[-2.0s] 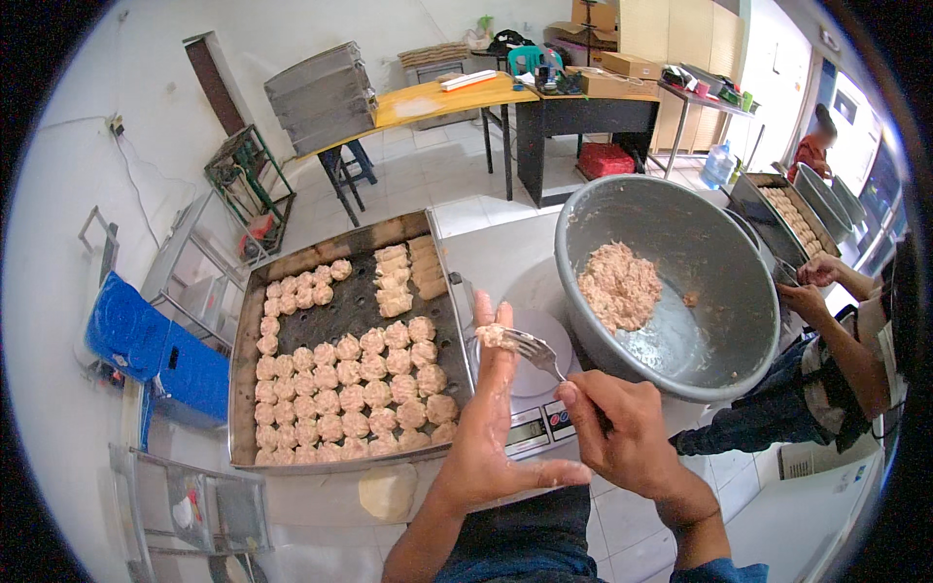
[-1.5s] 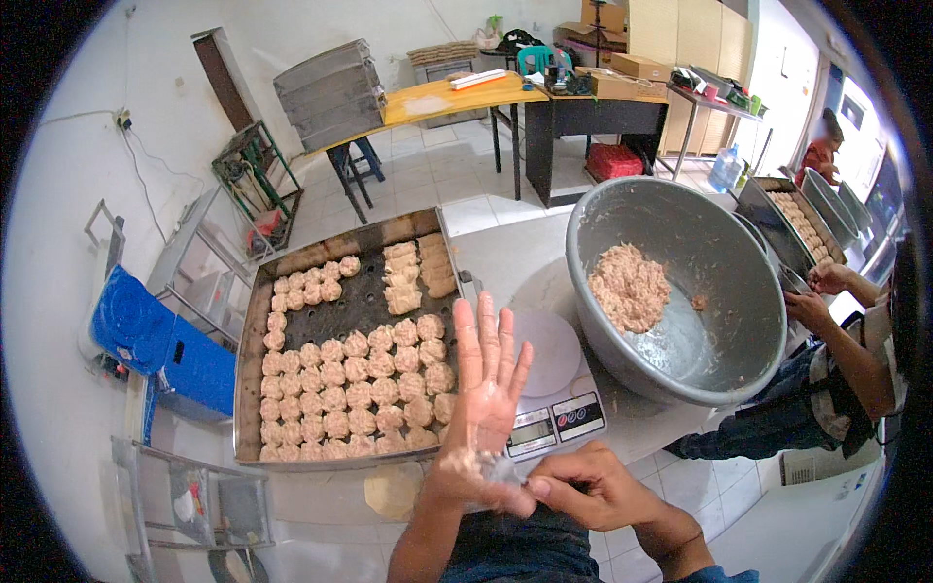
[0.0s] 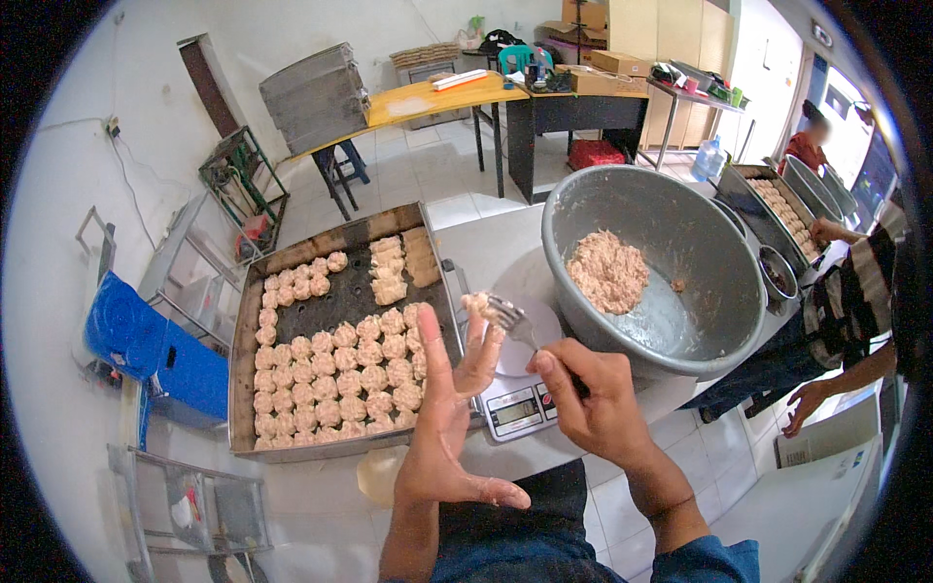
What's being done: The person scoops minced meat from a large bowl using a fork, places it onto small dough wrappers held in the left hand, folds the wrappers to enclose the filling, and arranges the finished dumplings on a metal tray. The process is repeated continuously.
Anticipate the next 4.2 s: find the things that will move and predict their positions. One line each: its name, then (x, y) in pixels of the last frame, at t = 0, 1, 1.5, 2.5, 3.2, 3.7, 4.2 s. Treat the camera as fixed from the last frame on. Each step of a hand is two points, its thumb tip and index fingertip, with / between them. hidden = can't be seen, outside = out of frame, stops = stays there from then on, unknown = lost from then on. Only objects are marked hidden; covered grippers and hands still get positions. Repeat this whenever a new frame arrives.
metal fork: (523, 331) (484, 385) (495, 472) (555, 385) (499, 417) (528, 404) (559, 390)
round dough wrapper: (380, 475) (380, 475) (380, 475) (394, 474) (469, 455) (521, 459) (453, 477)
left hand: (529, 511)/(417, 317) (512, 486)/(430, 311) (485, 500)/(409, 306) (402, 484)/(390, 469) (449, 474)/(447, 447) (465, 468)/(498, 451) (473, 471)/(489, 455)
right hand: (543, 362)/(543, 367) (508, 407)/(504, 411) (513, 465)/(506, 485) (569, 400)/(566, 418) (488, 457)/(483, 422) (517, 465)/(524, 445) (548, 428)/(528, 413)

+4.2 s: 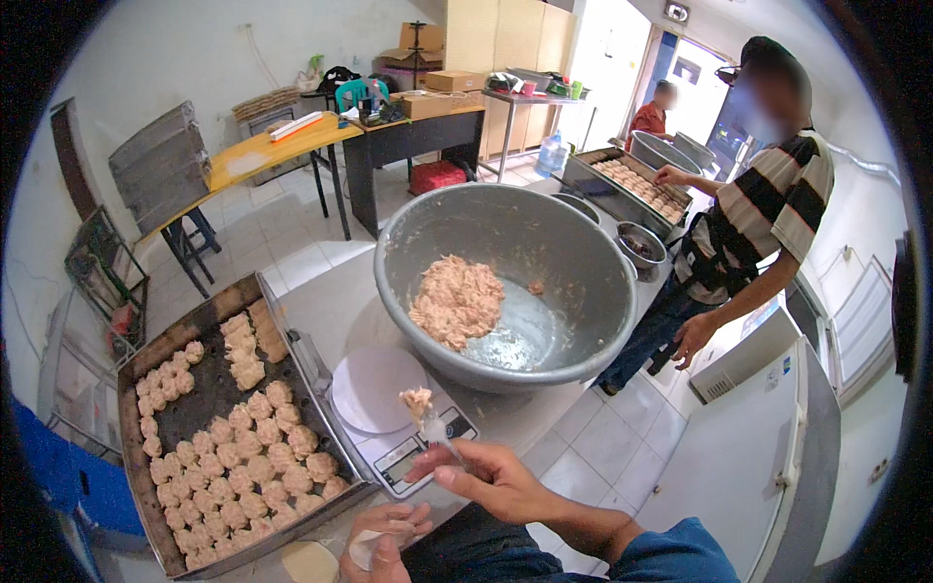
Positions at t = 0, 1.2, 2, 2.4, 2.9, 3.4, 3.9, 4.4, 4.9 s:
metal fork: (437, 434) (493, 252) (472, 270) (521, 243) (506, 257) (513, 262) (481, 253) (475, 274) (505, 327)
round dough wrapper: (370, 548) hidden hidden (447, 458) (433, 472) (429, 459) (431, 454) (434, 449) (436, 445)
scoop of minced meat: hidden hidden hidden hidden hidden hidden hidden (472, 307) (463, 352)
left hand: (385, 538)/(395, 517) (523, 446)/(532, 425) (522, 444)/(526, 427) (441, 446)/(464, 423) (413, 466)/(430, 440) (441, 466)/(467, 449) (503, 430)/(510, 419) (500, 419)/(507, 409) (425, 440)/(443, 415)
right hand: (440, 476)/(416, 465) (508, 244)/(520, 235) (482, 265)/(499, 260) (535, 238)/(555, 243) (524, 245)/(541, 247) (530, 253)/(541, 249) (483, 257)/(496, 249) (476, 275)/(491, 270) (520, 323)/(549, 322)

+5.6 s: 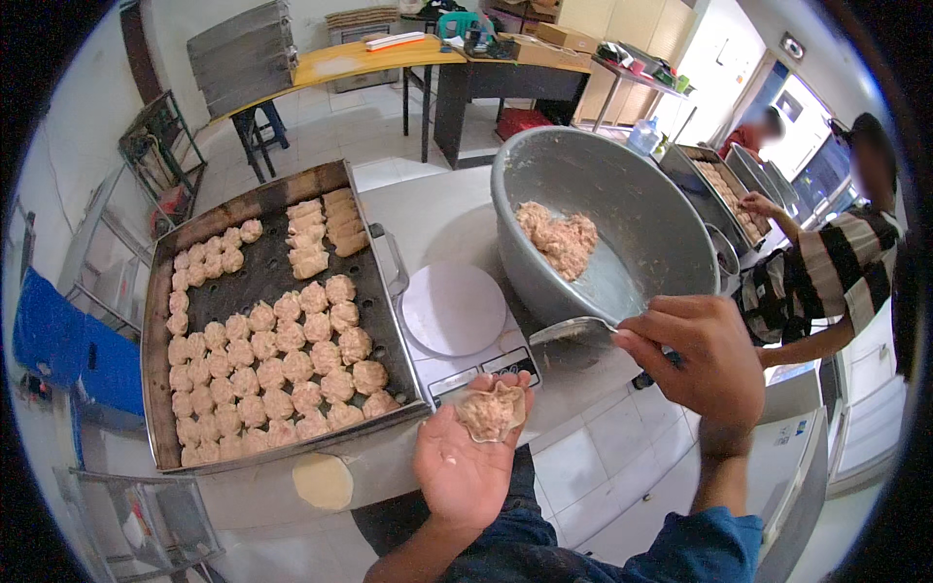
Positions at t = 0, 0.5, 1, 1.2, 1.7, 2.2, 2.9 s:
metal fork: (586, 325) (539, 458) (531, 470) (528, 441) (518, 443) (529, 420) (537, 414)
round dough wrapper: (491, 411) (487, 481) (474, 492) (456, 459) (478, 449) (466, 442) (460, 433)
scoop of minced meat: (487, 412) (484, 479) (470, 489) (453, 457) (475, 448) (464, 441) (460, 433)
left hand: (440, 410)/(490, 381) (543, 515)/(511, 470) (532, 505)/(504, 470) (521, 474)/(499, 448) (531, 463)/(509, 446) (533, 466)/(501, 450) (516, 437)/(483, 425)
right hand: (615, 363)/(630, 362) (580, 455)/(574, 439) (579, 457)/(574, 442) (575, 439)/(572, 423) (583, 443)/(573, 421) (577, 435)/(566, 413) (576, 420)/(579, 404)

